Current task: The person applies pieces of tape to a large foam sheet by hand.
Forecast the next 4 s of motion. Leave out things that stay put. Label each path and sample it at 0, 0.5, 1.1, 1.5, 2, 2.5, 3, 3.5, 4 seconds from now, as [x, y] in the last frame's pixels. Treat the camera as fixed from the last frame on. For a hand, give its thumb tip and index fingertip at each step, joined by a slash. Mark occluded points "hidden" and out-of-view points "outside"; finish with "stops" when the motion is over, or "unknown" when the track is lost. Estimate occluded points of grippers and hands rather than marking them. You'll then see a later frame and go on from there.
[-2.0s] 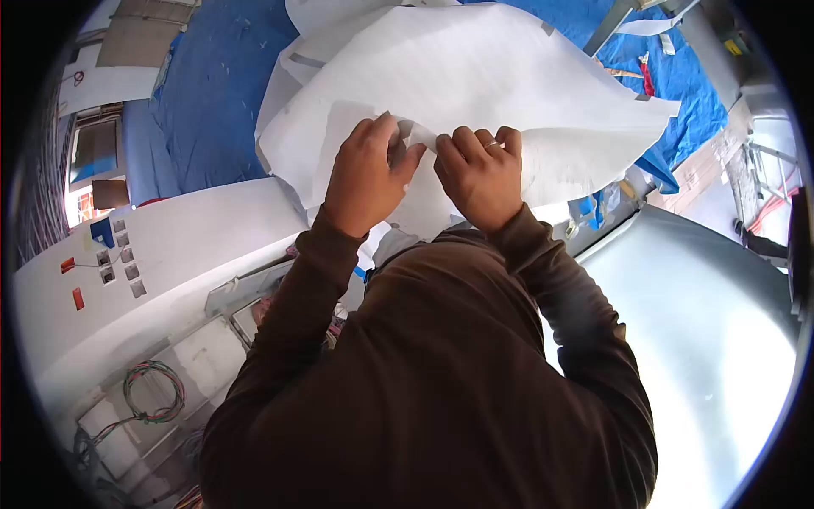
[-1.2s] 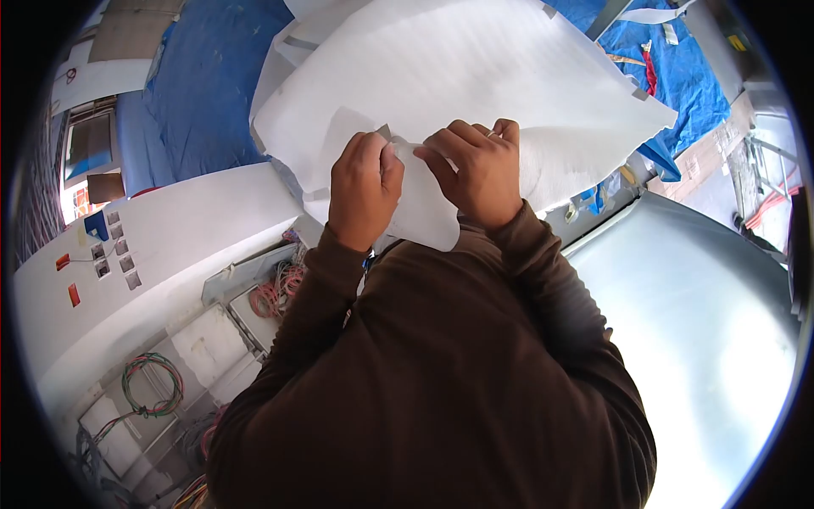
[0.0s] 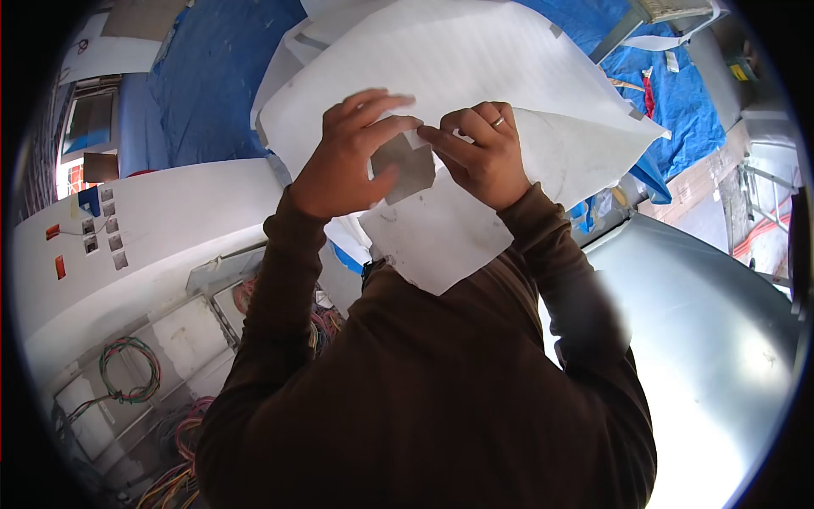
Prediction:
large white foam sheet: [452, 95] [477, 91] [477, 84] [443, 74] [461, 93] [492, 107] [399, 119] [387, 103] [302, 125]
wide gray tape piece: [404, 168] [431, 119] [324, 78] [355, 75] [527, 33] [662, 159] hidden hidden hidden
left hand: [392, 157]/[406, 129] [430, 131]/[425, 125] [321, 62]/[320, 76] [369, 90]/[333, 17] [476, 121]/[465, 123] [427, 133]/[409, 136] [556, 169]/[557, 157] [351, 169]/[281, 131] [316, 205]/[294, 195]
right hand: [441, 149]/[429, 139] [449, 131]/[453, 122] [383, 130]/[413, 72] [376, 87]/[374, 76] [542, 51]/[534, 50] [687, 166]/[676, 176] [728, 202]/[703, 127] [640, 44]/[676, 38] unknown

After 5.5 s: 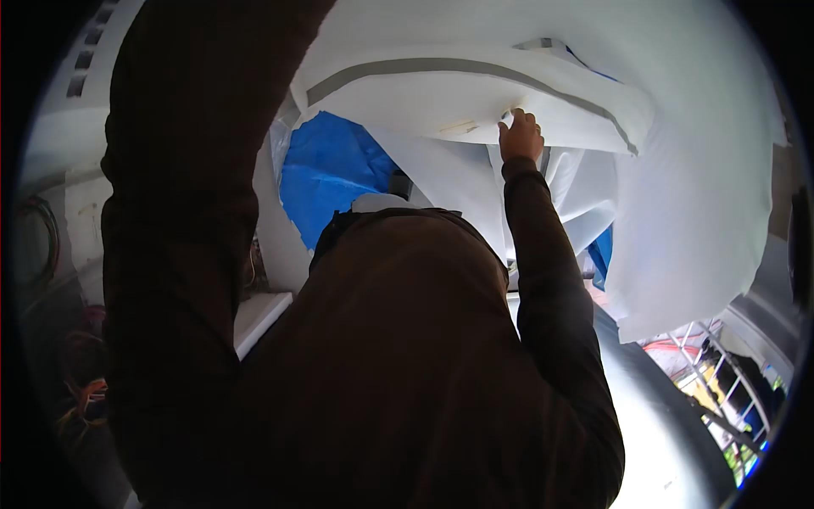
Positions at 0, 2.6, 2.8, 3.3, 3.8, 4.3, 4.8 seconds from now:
large white foam sheet: hidden [573, 145] [584, 140] [556, 136] [534, 114] [540, 81] [580, 74]
clear plastic bag with blue label: hidden hidden hidden hidden [566, 75] [566, 75] [602, 52]

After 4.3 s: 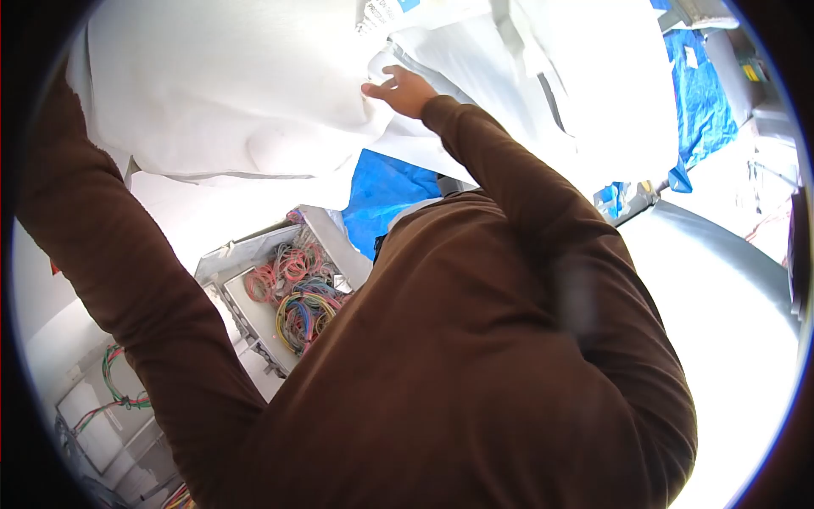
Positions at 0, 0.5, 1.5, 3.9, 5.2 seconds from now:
large white foam sheet: [369, 64] [311, 69] [271, 57] [489, 9] [398, 27]
clear plastic bag with blue label: [388, 15] outside [460, 68] hidden hidden
left hand: [133, 12]/[127, 0] [164, 13]/outside [156, 24]/[149, 20] unknown
right hand: [363, 91]/[383, 81] [352, 22]/[399, 5] [523, 100]/[526, 106] [367, 161]/[364, 73] unknown

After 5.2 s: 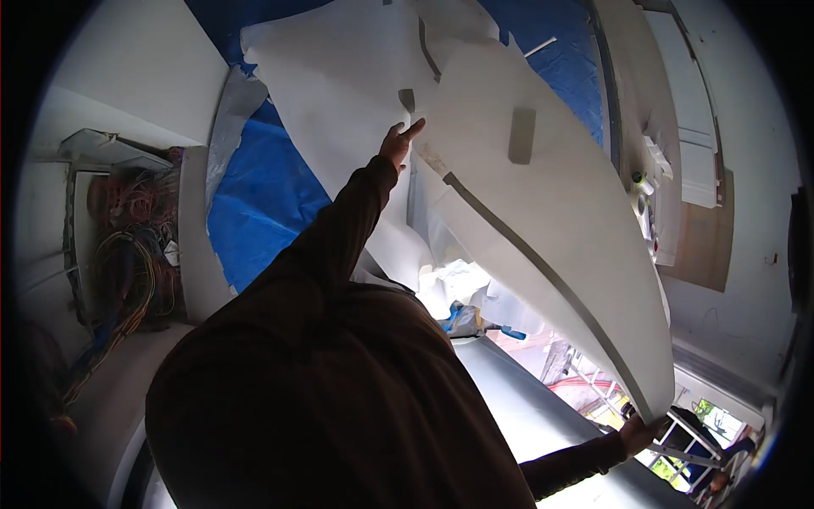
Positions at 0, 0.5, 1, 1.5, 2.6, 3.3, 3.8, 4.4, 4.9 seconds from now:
large white foam sheet: [490, 165] [481, 208] [470, 201] [464, 215] [500, 238] [472, 223] [481, 229] [489, 227] [493, 220]
short beige tape piece: hidden hidden [548, 252] [548, 267] [529, 266] [494, 258] [512, 237] [522, 247] [535, 253]
long beige tape strip with gray patch: hidden hidden [471, 82] [535, 123] hidden hidden hidden hidden [505, 135]
left hand: [423, 122]/[405, 124] [458, 136]/[444, 121] [505, 308]/[526, 289] [430, 269]/[435, 250] [495, 278]/[498, 273] [480, 278]/[480, 272] [484, 278]/[484, 276] [506, 270]/[511, 246] [519, 265]/[510, 260]
right hand: [665, 417]/[665, 408] [535, 429]/[533, 426] [531, 273]/[530, 270] [531, 282]/[536, 277] [510, 296]/[539, 278] [502, 256]/[501, 253] [527, 233]/[523, 236] [538, 251]/[536, 248] [551, 250]/[546, 247]

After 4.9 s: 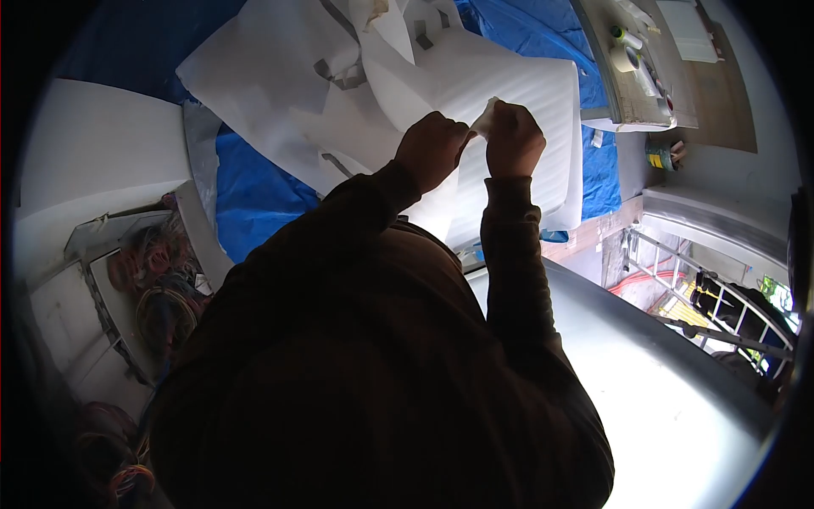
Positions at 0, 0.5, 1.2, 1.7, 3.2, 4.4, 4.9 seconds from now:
large white foam sheet: [413, 102] [412, 108] [385, 99] [445, 109] [435, 101] [423, 114] [420, 119]
short beige tape piece: [485, 118] [546, 158] hidden hidden hidden hidden hidden
long beige tape strip with gray patch: [373, 13] [352, 17] [369, 35] [434, 79] [382, 115] [351, 107] [356, 113]
left hand: [471, 140]/[460, 139] [458, 172]/[454, 167] [392, 111]/[366, 109] [426, 136]/[421, 131] [308, 71]/[312, 75] [377, 126]/[362, 135] [354, 113]/[335, 130]
right hand: [500, 106]/[497, 108] [555, 143]/[566, 141] [401, 126]/[406, 122] [429, 152]/[437, 143] [418, 145]/[423, 141] [404, 132]/[401, 129] [415, 168]/[414, 162]

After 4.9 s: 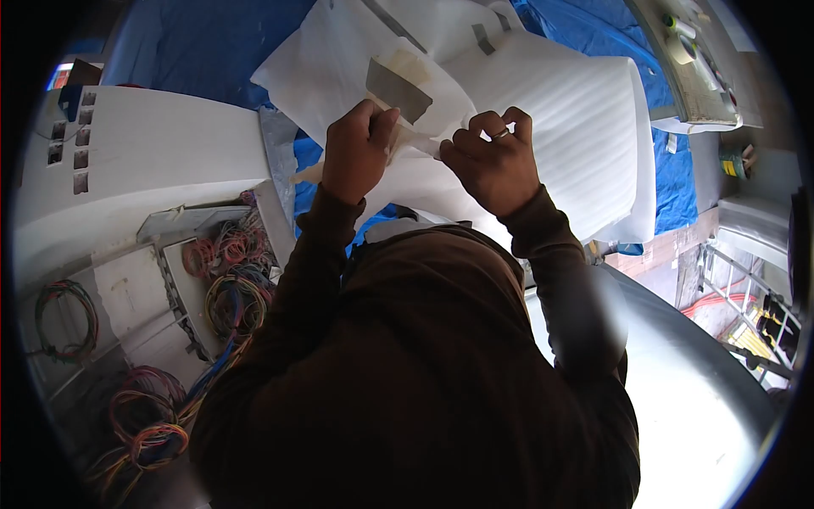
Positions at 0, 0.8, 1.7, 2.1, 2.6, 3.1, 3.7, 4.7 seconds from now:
long beige tape strip with gray patch: [394, 112] [407, 114] [412, 110] [442, 115] [469, 58] [479, 69] [505, 79] [495, 96]
left hand: [394, 112]/[379, 129] [421, 136]/[401, 156] [413, 128]/[399, 143] [390, 144]/[386, 118] [414, 112]/[408, 80] [469, 135]/[456, 115] [514, 130]/[493, 130] [495, 161]/[496, 129]
right hand: [455, 163]/[453, 157] [444, 164]/[445, 164] [407, 161]/[423, 143] [468, 113]/[464, 97] [433, 91]/[442, 95] [486, 51]/[466, 72] [522, 79]/[528, 91] [485, 125]/[489, 112]

